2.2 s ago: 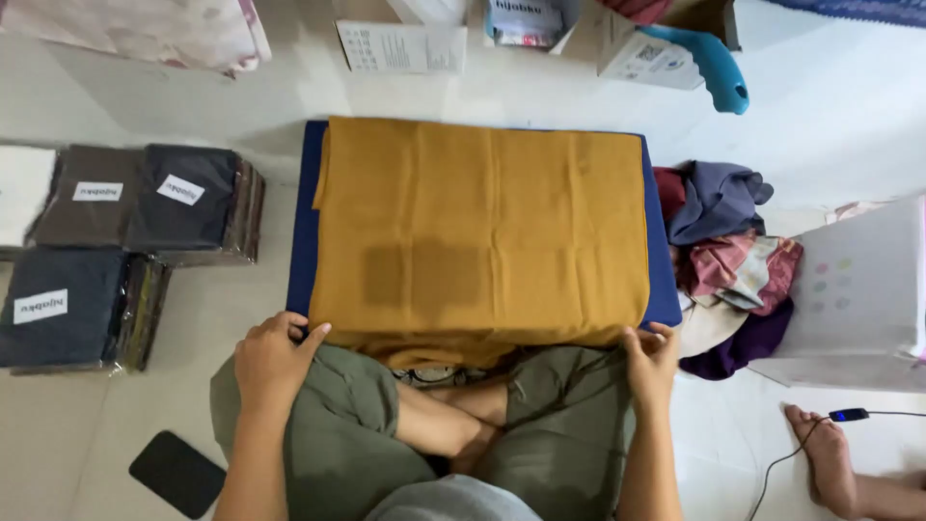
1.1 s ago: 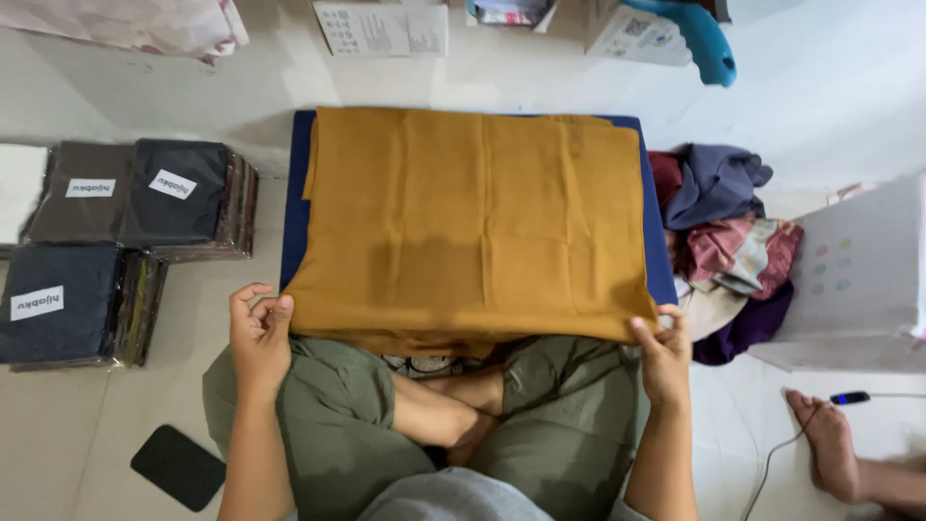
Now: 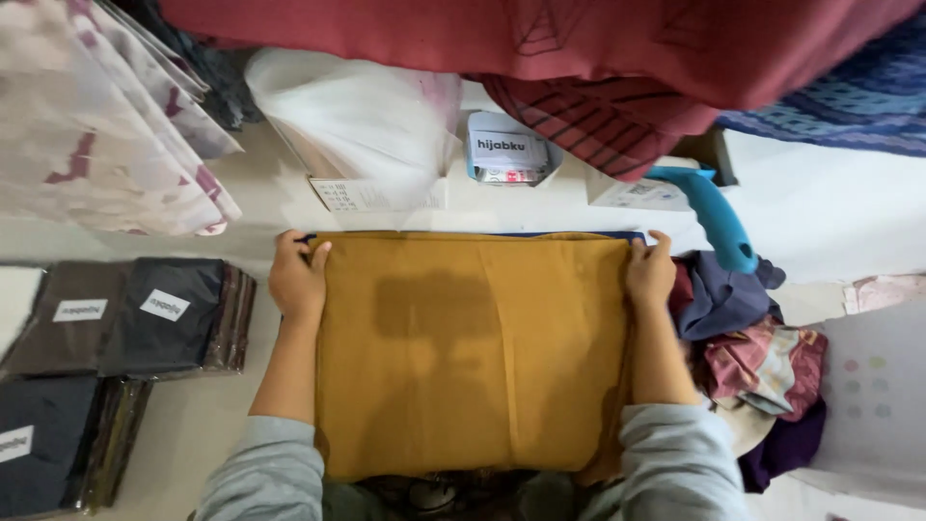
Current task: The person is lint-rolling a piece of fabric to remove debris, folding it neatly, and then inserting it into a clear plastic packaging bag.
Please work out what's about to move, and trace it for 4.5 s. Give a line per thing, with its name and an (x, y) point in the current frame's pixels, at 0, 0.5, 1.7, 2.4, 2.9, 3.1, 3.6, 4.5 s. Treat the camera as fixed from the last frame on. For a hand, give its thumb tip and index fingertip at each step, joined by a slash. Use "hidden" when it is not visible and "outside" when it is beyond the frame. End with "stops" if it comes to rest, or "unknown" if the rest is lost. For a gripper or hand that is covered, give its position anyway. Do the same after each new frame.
blue lint roller: (700, 194) (700, 194) (503, 404) (430, 348) (467, 314) (448, 257) (559, 453) (610, 466)
left hand: (326, 246)/(302, 238) (351, 419)/(347, 380) (348, 363)/(334, 333) (341, 346)/(331, 314) (353, 348)/(337, 315) stops
right hand: (639, 240)/(651, 235) (617, 405)/(647, 370) (541, 454)/(536, 409) (446, 395)/(432, 352) (472, 358)/(471, 317) (457, 297)/(455, 261) (562, 503)/(569, 454) (613, 514)/(621, 468)

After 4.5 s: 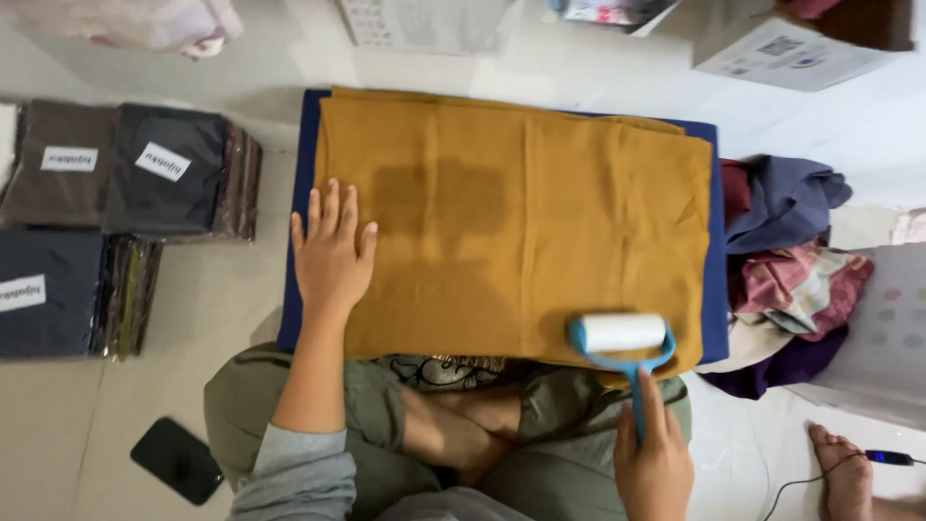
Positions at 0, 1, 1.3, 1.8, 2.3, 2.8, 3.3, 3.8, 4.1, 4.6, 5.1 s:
blue lint roller: (628, 362) (685, 321) (677, 152) (911, 46) (843, 35) stops
left hand: (373, 225)/(352, 187) (371, 223)/(350, 188) (368, 219)/(346, 184) (298, 232)/(276, 203) (318, 288)/(301, 286) (313, 237)/(305, 235) (335, 181)/(316, 171) (340, 277)/(334, 255) (333, 279)/(332, 257) stops
right hand: (624, 404)/(641, 365) (678, 361)/(698, 329) (677, 195)/(691, 158) (896, 159)/outside (674, 253)/(704, 251) (693, 254)/(699, 261) (696, 213)/(717, 207) (672, 272)/(682, 274) (694, 278)/(719, 265) (705, 256)/(726, 236) (735, 307)/(761, 297)

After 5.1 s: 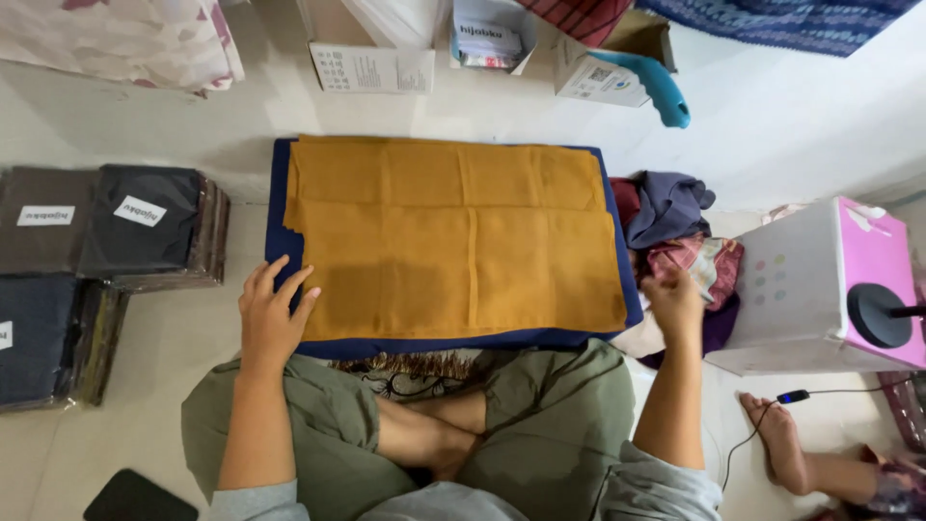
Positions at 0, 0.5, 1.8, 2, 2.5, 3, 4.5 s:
mustard yellow fabric: (454, 239) (454, 239) (454, 239) (454, 239) (454, 239) (454, 239) (461, 217)
blue lint roller: (645, 72) (624, 52) (642, 288) (513, 278) (565, 279) (664, 162) (645, 73)
left hand: (316, 288)/(310, 269) (344, 284)/(331, 251) (348, 264)/(347, 237) (350, 264)/(348, 237) (351, 264)/(349, 238) (347, 260)/(343, 232) (299, 243)/(298, 241)
right hand: (647, 283)/(665, 273) (645, 67)/(657, 42) (674, 300)/(651, 279) (542, 288)/(525, 270) (593, 287)/(571, 271) (693, 197)/(694, 156) (624, 269)/(620, 264)

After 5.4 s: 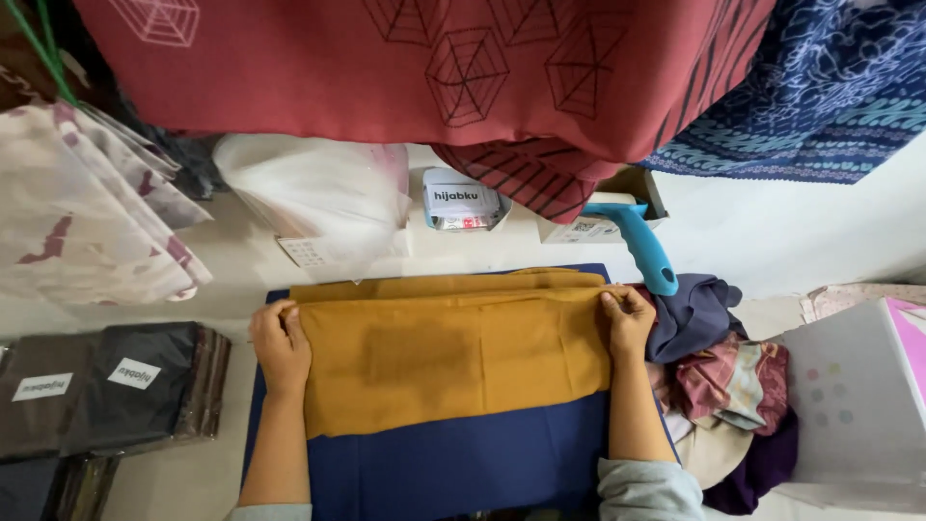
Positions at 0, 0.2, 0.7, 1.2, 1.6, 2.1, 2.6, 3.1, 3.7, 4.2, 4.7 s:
mustard yellow fabric: (453, 350) (453, 350) (465, 432) (450, 380) (467, 375) (479, 377) (465, 380) (531, 518) (528, 482) (466, 406) (462, 402)
left hand: (289, 308)/(289, 303) (271, 330)/(274, 323) (253, 497)/(260, 498) (270, 334)/(266, 335) (289, 318)/(281, 319) (298, 307)/(288, 307) (268, 331)/(261, 330) outside outside (272, 307)/(266, 304) (288, 307)/(267, 303)
right hand: (600, 292)/(602, 291) (622, 302)/(618, 311) (677, 476)/(691, 501) (593, 299)/(599, 316) (587, 298)/(592, 291) (589, 281)/(595, 267) (639, 308)/(638, 306) outside outside (623, 285)/(624, 278) (613, 279)/(625, 271)

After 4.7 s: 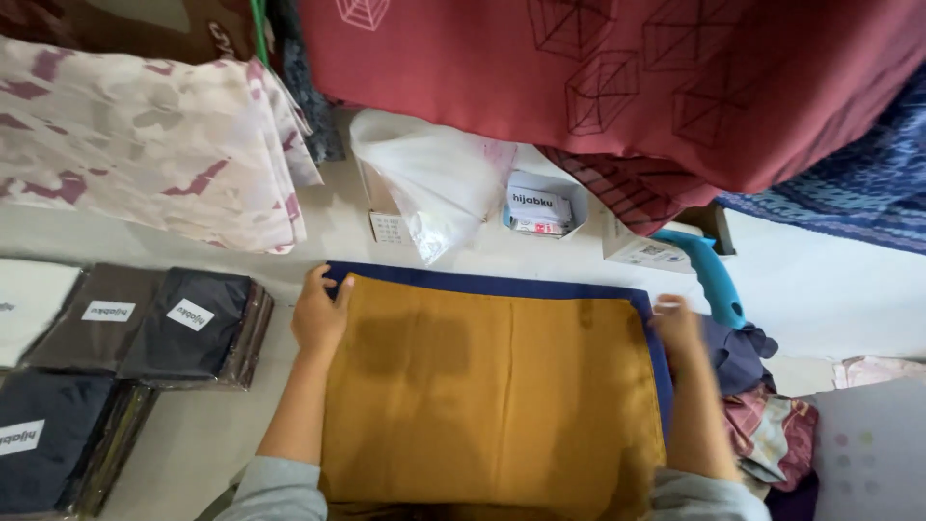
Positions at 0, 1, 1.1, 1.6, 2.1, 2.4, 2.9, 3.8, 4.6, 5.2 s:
blue lint roller: (700, 258) (450, 447) (417, 424) (376, 325) (463, 390) (435, 294) (524, 473) (581, 473) (617, 514) (608, 344)
left hand: (344, 278)/(324, 271) (324, 411)/(324, 390) (323, 412)/(323, 390) (317, 417)/(317, 393) (323, 412)/(319, 388) (321, 412)/(317, 390) (391, 396)/(380, 360) (389, 398)/(375, 362) stops
right hand: (654, 306)/(667, 301) (481, 494)/(472, 445) (427, 473)/(423, 430) (385, 353)/(383, 328) (471, 433)/(464, 400) (439, 323)/(442, 298) outside/(534, 478) outside/(593, 481) outside/(625, 520) (612, 375)/(619, 353)

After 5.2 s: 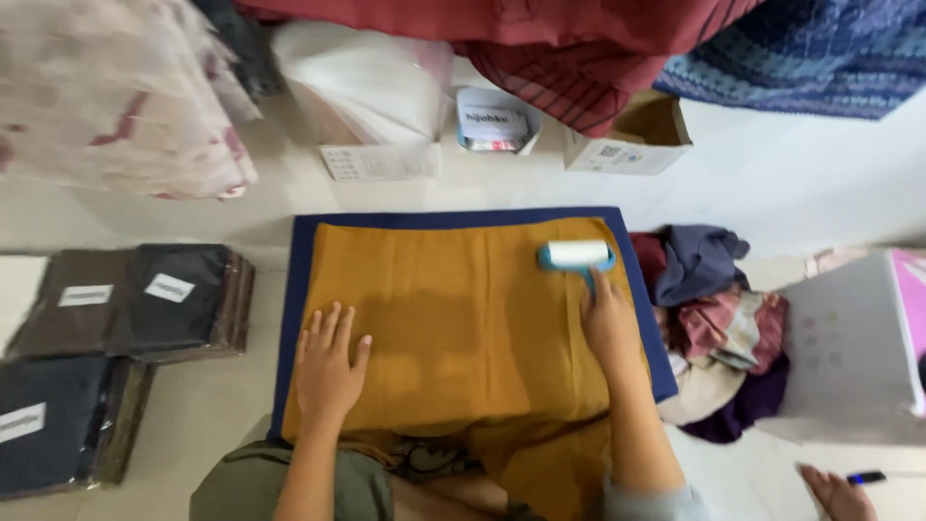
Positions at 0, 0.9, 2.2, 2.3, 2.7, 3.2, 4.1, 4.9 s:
mustard yellow fabric: (460, 330) (460, 330) (477, 336) (475, 335) (484, 392) (485, 400) (477, 395) (480, 327)
blue lint roller: (582, 266) (599, 221) (665, 160) stops
left hand: (368, 342)/(352, 313) (366, 340)/(349, 308) (322, 241)/(314, 242) (319, 242)/(310, 240) (274, 378)/(271, 383) (292, 456)/(296, 446) (317, 349)/(310, 344) (340, 226)/(330, 220)
right hand: (588, 295)/(593, 273) (630, 239)/(623, 224) (597, 241)/(603, 237) (609, 240)/(611, 235) (685, 341)/(679, 340) (655, 428)/(645, 429) (626, 331)/(632, 328) (614, 221)/(624, 222)

